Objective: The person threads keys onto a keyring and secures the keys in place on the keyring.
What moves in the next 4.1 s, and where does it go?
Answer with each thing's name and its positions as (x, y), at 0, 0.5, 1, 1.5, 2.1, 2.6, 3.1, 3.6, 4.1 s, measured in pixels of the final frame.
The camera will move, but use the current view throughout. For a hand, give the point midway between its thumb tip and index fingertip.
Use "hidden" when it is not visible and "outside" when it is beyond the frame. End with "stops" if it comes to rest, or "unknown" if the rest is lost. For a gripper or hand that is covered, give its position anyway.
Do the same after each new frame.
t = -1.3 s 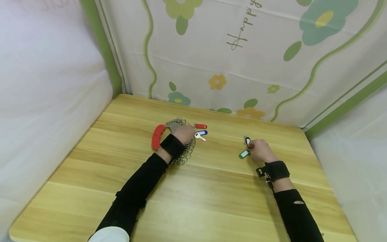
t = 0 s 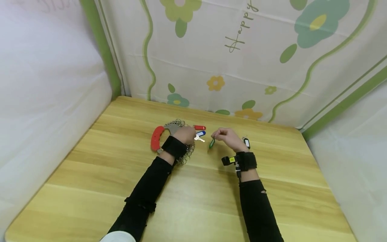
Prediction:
key with green tag: (212, 143) (203, 143) (205, 139) (207, 138) (200, 141) stops
left hand: (191, 142) (187, 137) (189, 137) (190, 137) (191, 136) (189, 134) (192, 132) (187, 134) (190, 132)
right hand: (215, 138) (204, 137) (202, 132) (200, 132) (193, 134) stops

